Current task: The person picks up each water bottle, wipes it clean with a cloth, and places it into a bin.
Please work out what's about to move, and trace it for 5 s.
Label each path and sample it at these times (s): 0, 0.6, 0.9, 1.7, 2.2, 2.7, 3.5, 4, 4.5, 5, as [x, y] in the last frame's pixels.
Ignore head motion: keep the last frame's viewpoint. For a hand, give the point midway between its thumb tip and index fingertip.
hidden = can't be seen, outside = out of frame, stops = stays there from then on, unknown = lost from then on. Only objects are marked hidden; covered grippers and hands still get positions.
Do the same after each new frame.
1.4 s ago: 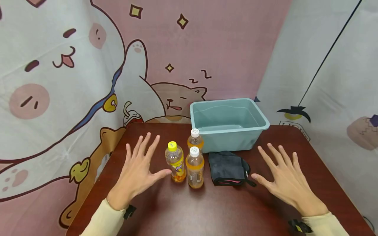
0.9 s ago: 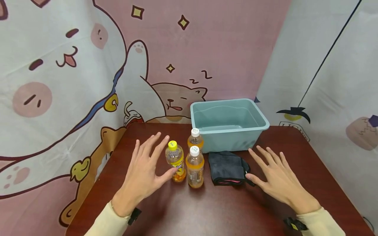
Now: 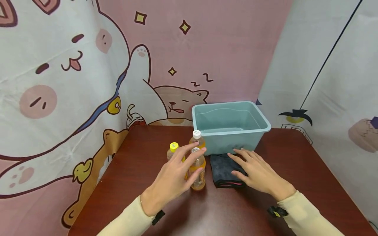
white-capped bottle with orange label: [197, 172] [199, 171] [206, 172] [210, 172] stops
dark gray and pink cloth: [228, 170] [226, 171] [227, 172] [239, 169] [227, 169] [226, 172] [223, 175] [225, 183] [232, 192] [231, 178]
left hand: [208, 161] [209, 157] [214, 157] [217, 155] stops
right hand: [235, 164] [226, 168] [226, 171] [239, 163] [228, 162] [224, 156] [223, 157] [222, 172] [225, 182] [226, 166]

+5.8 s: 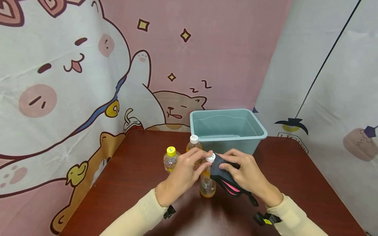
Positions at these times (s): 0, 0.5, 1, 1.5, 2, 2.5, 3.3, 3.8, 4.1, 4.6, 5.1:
dark gray and pink cloth: [227, 178] [232, 187] [231, 197] [231, 199] [230, 192] [228, 179] [229, 180] [232, 188] [232, 195] [232, 201] [232, 200]
right hand: [223, 161] [225, 173] [222, 182] [222, 185] [224, 178] [223, 164] [224, 168] [225, 178] [224, 183] [222, 190] [222, 189]

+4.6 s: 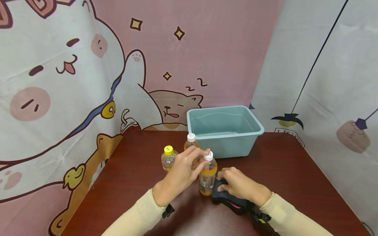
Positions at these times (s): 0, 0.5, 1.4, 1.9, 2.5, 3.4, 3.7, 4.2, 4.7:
dark gray and pink cloth: [230, 198] [230, 197] [230, 188] [229, 178] [228, 179] [228, 193] [228, 196] [228, 200] [228, 199]
right hand: [220, 187] [220, 186] [222, 175] [222, 165] [221, 167] [221, 181] [220, 183] stops

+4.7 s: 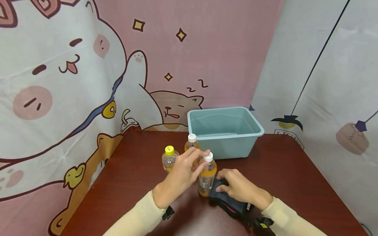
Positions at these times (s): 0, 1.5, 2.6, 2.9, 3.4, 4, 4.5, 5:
dark gray and pink cloth: [228, 200] [227, 177] [234, 172] [235, 174] [230, 178] [231, 181] [230, 193] [230, 199]
right hand: [219, 186] [221, 163] [231, 159] [230, 161] [223, 165] [224, 171] [223, 180] [221, 187]

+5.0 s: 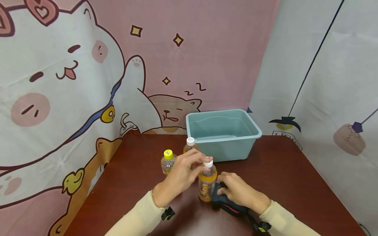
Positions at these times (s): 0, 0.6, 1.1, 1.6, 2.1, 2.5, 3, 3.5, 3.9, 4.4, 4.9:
dark gray and pink cloth: [229, 201] [230, 202] [228, 196] [228, 184] [224, 181] [226, 183] [226, 197] [227, 200] [227, 198] [228, 187] [224, 178]
right hand: [220, 190] [220, 191] [221, 184] [221, 171] [218, 169] [220, 173] [219, 186] [218, 188] [218, 185] [220, 175] [217, 166]

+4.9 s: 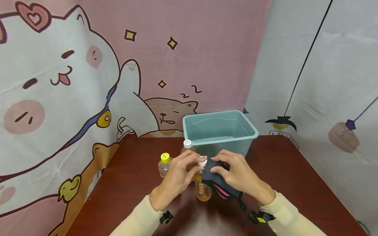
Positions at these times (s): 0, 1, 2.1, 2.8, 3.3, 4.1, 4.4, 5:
dark gray and pink cloth: [221, 180] [225, 187] [226, 200] [225, 193] [220, 178] [230, 174] [222, 177] [226, 183]
right hand: [214, 167] [218, 178] [216, 189] [216, 179] [212, 166] [224, 162] [216, 164] [219, 173]

